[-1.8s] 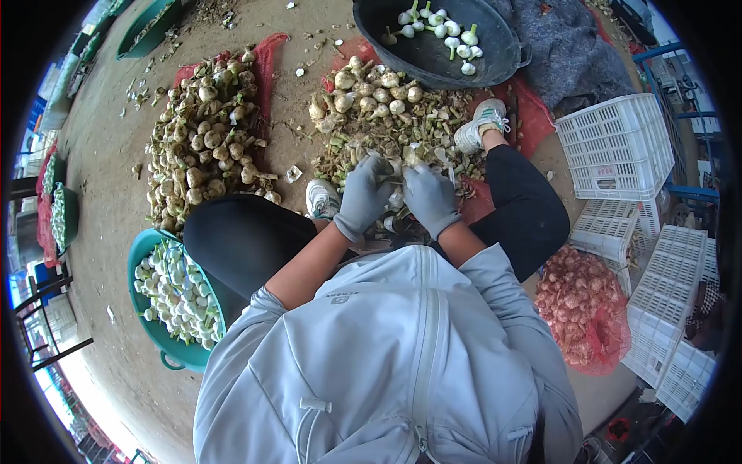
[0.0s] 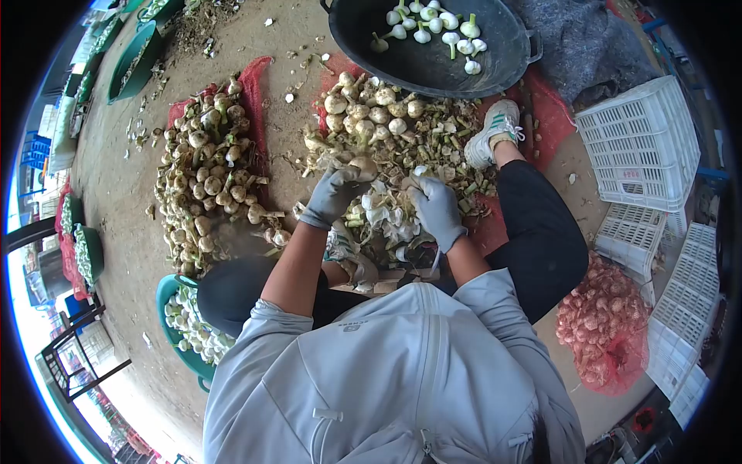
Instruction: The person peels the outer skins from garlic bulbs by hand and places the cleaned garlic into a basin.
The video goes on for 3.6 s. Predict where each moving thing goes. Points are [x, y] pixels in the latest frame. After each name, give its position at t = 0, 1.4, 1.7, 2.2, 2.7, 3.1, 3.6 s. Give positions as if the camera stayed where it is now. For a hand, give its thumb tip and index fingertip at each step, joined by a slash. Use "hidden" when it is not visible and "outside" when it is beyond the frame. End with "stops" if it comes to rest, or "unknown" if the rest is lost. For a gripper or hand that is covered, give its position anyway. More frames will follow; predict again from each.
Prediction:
garlic bulb with green stalk: [362, 169] [381, 244] [388, 227] [383, 234] [376, 248] [381, 234] [448, 66]
small metal knife: [437, 259] [404, 277] [409, 268] [439, 240] [449, 255] [456, 265] [439, 263]
left hand: [354, 186]/[356, 167] [364, 241]/[383, 235] [363, 229]/[371, 229] [367, 246]/[365, 235] [370, 259]/[373, 245] [363, 248]/[364, 236] [371, 132]/[418, 131]
right hand: [410, 190]/[412, 182] [392, 235]/[387, 226] [399, 222]/[393, 216] [440, 201]/[444, 196] [395, 241]/[403, 239] [436, 205]/[443, 205] [447, 183]/[444, 181]

